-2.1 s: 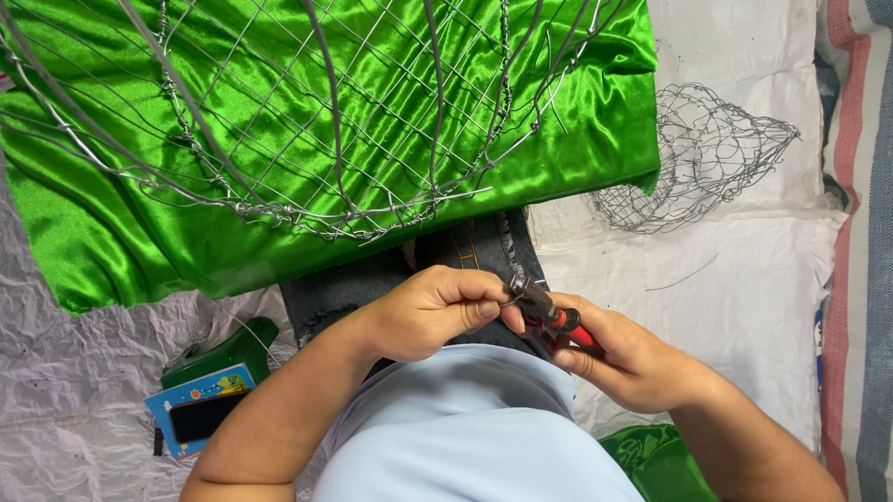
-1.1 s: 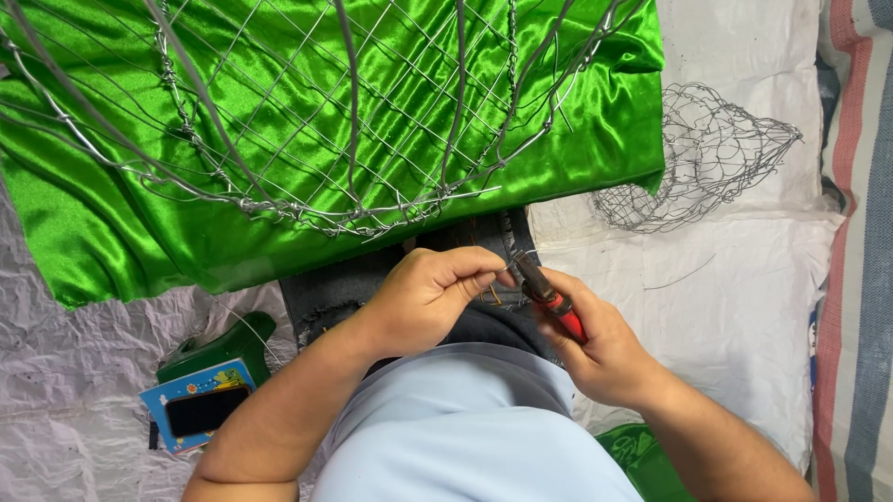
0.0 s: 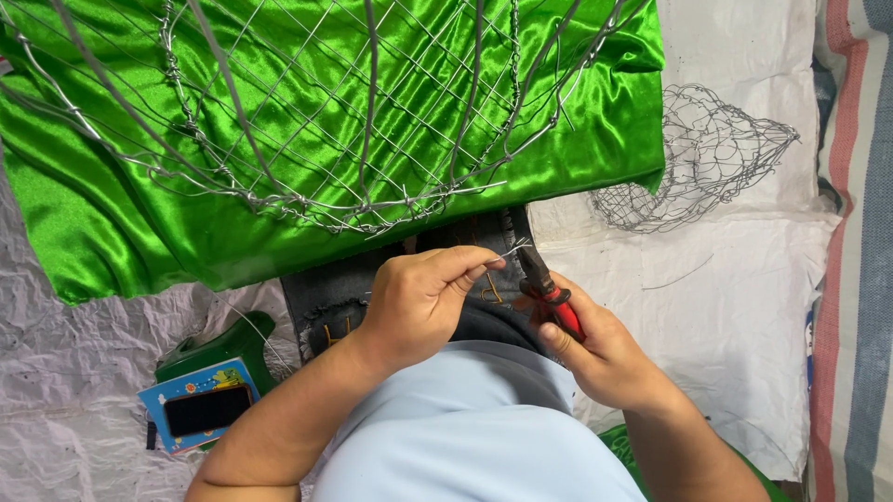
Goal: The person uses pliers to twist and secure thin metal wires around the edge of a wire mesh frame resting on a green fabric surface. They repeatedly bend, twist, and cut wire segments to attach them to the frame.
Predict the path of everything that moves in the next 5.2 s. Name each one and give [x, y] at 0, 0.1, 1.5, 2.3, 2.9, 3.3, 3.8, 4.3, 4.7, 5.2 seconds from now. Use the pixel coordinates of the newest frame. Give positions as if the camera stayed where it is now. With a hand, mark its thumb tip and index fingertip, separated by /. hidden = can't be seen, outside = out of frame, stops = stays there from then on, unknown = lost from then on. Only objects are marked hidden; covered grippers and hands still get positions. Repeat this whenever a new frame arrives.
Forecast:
red and black pliers: [548, 293] [548, 297] [539, 283] [551, 299] [573, 303] [548, 295] [551, 285] [571, 291] [555, 310] [533, 274]
short thin wire piece: [504, 255] [505, 255] [504, 252] [507, 267] [499, 270] [501, 259] [497, 266] [512, 278] [504, 257] [497, 230]
left hand: [478, 265]/[497, 262] [483, 267]/[501, 263] [489, 247]/[512, 263] [493, 274]/[513, 292] [486, 269]/[504, 290] [489, 255]/[502, 285] [487, 257]/[513, 281] [502, 277]/[517, 288] [486, 259]/[497, 245] [481, 238]/[488, 228]
right hand: [544, 328]/[528, 277] [544, 334]/[528, 277] [524, 308]/[534, 246] [536, 327]/[529, 282] [568, 341]/[550, 288] [535, 323]/[542, 262] [538, 294]/[547, 246] [557, 313]/[553, 258] [556, 343]/[538, 288] [523, 302]/[537, 245]

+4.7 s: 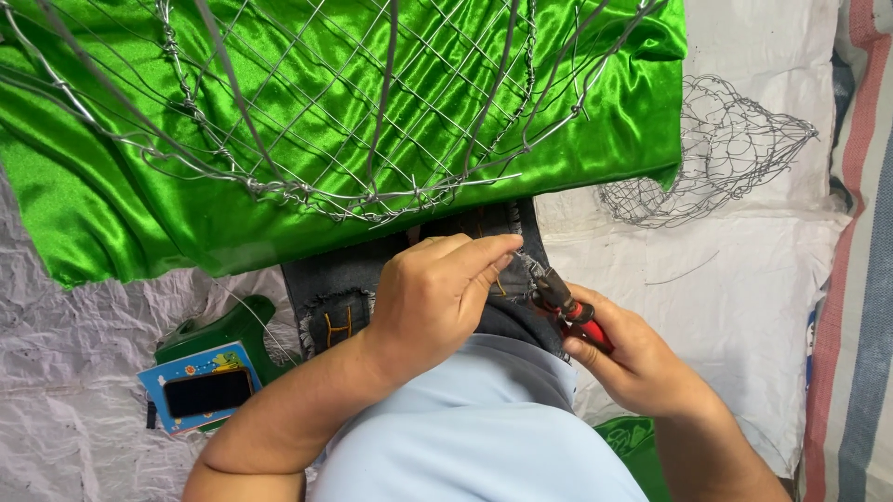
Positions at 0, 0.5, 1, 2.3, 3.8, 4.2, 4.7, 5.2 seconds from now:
red and black pliers: [569, 310] [548, 272] [538, 267] [548, 258] [562, 276] [535, 278] stops
short thin wire piece: [520, 254] [514, 226] [512, 220] [509, 219] [501, 248] [502, 245] [491, 249] [492, 250]
left hand: [504, 257]/[515, 242] [499, 234]/[506, 224] [494, 224]/[503, 212] [501, 242]/[516, 218] [472, 273]/[494, 258] [483, 269]/[502, 246] [472, 262]/[495, 277] [480, 268]/[500, 287]
right hand: [569, 344]/[553, 286] [536, 299]/[553, 242] [526, 290]/[542, 236] [536, 280]/[557, 225] [556, 307]/[542, 252] [526, 308]/[526, 248] [518, 313]/[510, 259] [519, 309]/[512, 257]

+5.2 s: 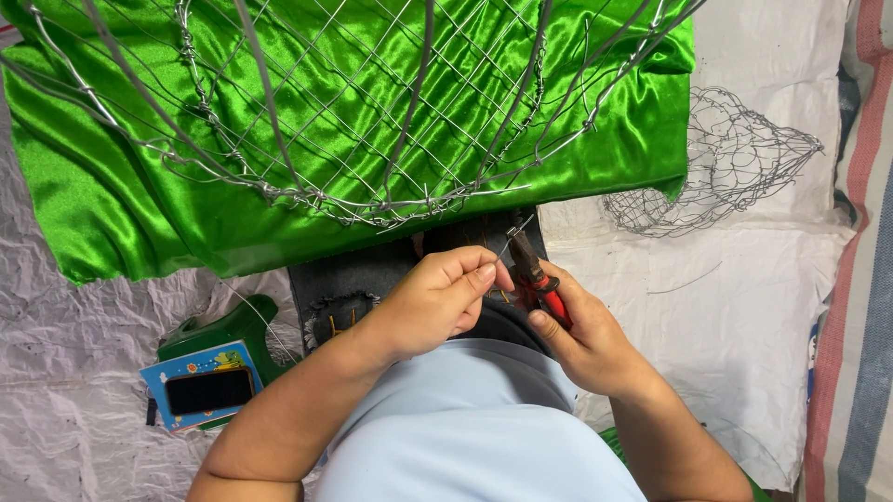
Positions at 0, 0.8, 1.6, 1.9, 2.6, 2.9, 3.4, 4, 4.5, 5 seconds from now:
left hand: [488, 268]/[508, 288] [489, 270]/[509, 286] [478, 266]/[484, 273] [481, 259]/[490, 264] [491, 259]/[504, 249] [491, 260]/[507, 255] [496, 261]/[508, 258] [505, 266]/[511, 288] [499, 268]/[507, 292] [487, 266]/[497, 253]
right hand: [526, 310]/[520, 258] [524, 315]/[518, 280] [509, 307]/[519, 296] [517, 312]/[505, 304] [526, 313]/[529, 273] [535, 302]/[540, 264] [536, 299]/[542, 270] [520, 315]/[520, 289] [526, 316]/[524, 289] [545, 288]/[544, 257]

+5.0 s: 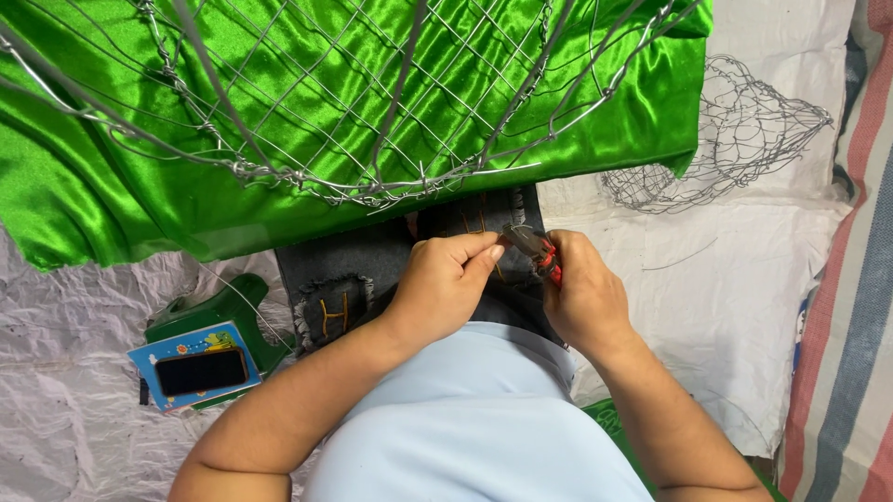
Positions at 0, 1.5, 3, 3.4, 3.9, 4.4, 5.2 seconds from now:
red and black pliers: [541, 252] [539, 282] [543, 271] [541, 273] [536, 274] [540, 258] [541, 259]
short thin wire piece: [502, 237] [504, 246] [495, 249] [483, 245] [492, 256] [494, 250] [497, 246]
left hand: [490, 251]/[501, 237] [489, 255]/[515, 261] [480, 257]/[493, 265] [483, 246]/[506, 259] [491, 263]/[509, 276] [493, 257]/[509, 267] [494, 256]/[513, 262]
right hand: [549, 272]/[548, 240] [515, 301]/[511, 265] [544, 292]/[539, 271] [531, 288]/[528, 248] [527, 290]/[524, 266] [530, 273]/[536, 228] [530, 269]/[539, 246]

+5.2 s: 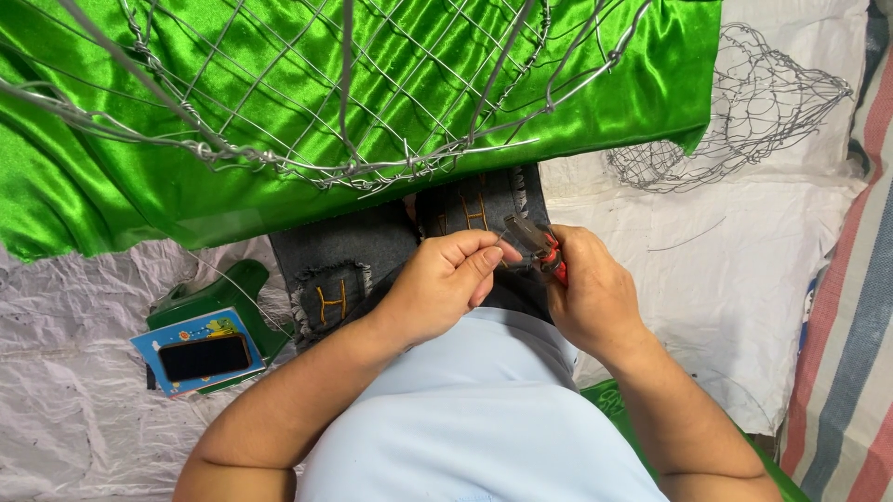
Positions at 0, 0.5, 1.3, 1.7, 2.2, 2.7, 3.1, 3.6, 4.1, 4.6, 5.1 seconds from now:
red and black pliers: [546, 251] [554, 259] [693, 120] [707, 67] [664, 144] stops
short thin wire piece: [500, 238] [496, 245] [467, 272] [474, 307] [465, 293] [449, 253] [398, 265] [396, 230] [381, 241] [388, 238] [394, 230]
left hand: [496, 249]/[516, 256] [489, 252]/[505, 262] [485, 250]/[499, 237] [486, 299]/[471, 287] [448, 241]/[482, 235] [410, 270]/[407, 243] [360, 269]/[363, 247] [385, 242]/[385, 227] [382, 218]/[381, 207] [387, 212]/[386, 207] [399, 218]/[396, 210]
right hand: [534, 261]/[544, 238] [544, 282]/[539, 253] [675, 143]/[688, 141] [677, 70]/[676, 73] [596, 170]/[590, 151] [435, 309]/[420, 301] [386, 290]/[370, 285] [393, 258]/[391, 249] [434, 239]/[425, 226] [437, 245]/[426, 233] [471, 263]/[463, 244]

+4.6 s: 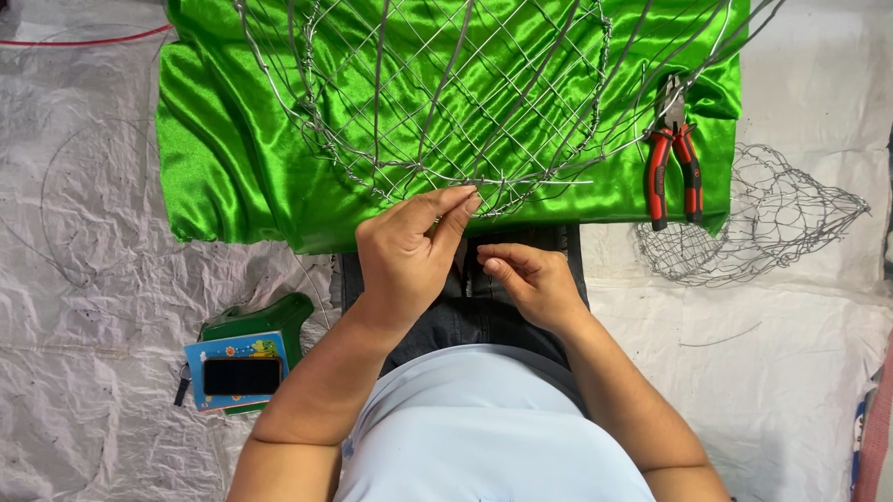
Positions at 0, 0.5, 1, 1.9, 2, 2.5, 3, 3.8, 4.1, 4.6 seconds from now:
short thin wire piece: [470, 213] [476, 207] [494, 184] [523, 180] [526, 181] [537, 183] [537, 189] [549, 192] [546, 192] [554, 195]
left hand: [472, 195]/[474, 189] [481, 200]/[480, 191] [500, 200]/[499, 189] [520, 183]/[522, 195] [525, 183]/[526, 195] [535, 192]/[533, 199] [536, 193]/[533, 202] [548, 200]/[544, 207] stops
right hand: [489, 258]/[480, 249] [530, 235]/[526, 217] [511, 173]/[516, 179] [547, 155]/[534, 181] [552, 154]/[536, 180] [559, 193]/[547, 176] [546, 188]/[546, 157] [569, 168]/[560, 181] [567, 169]/[562, 186] [595, 223]/[586, 181]

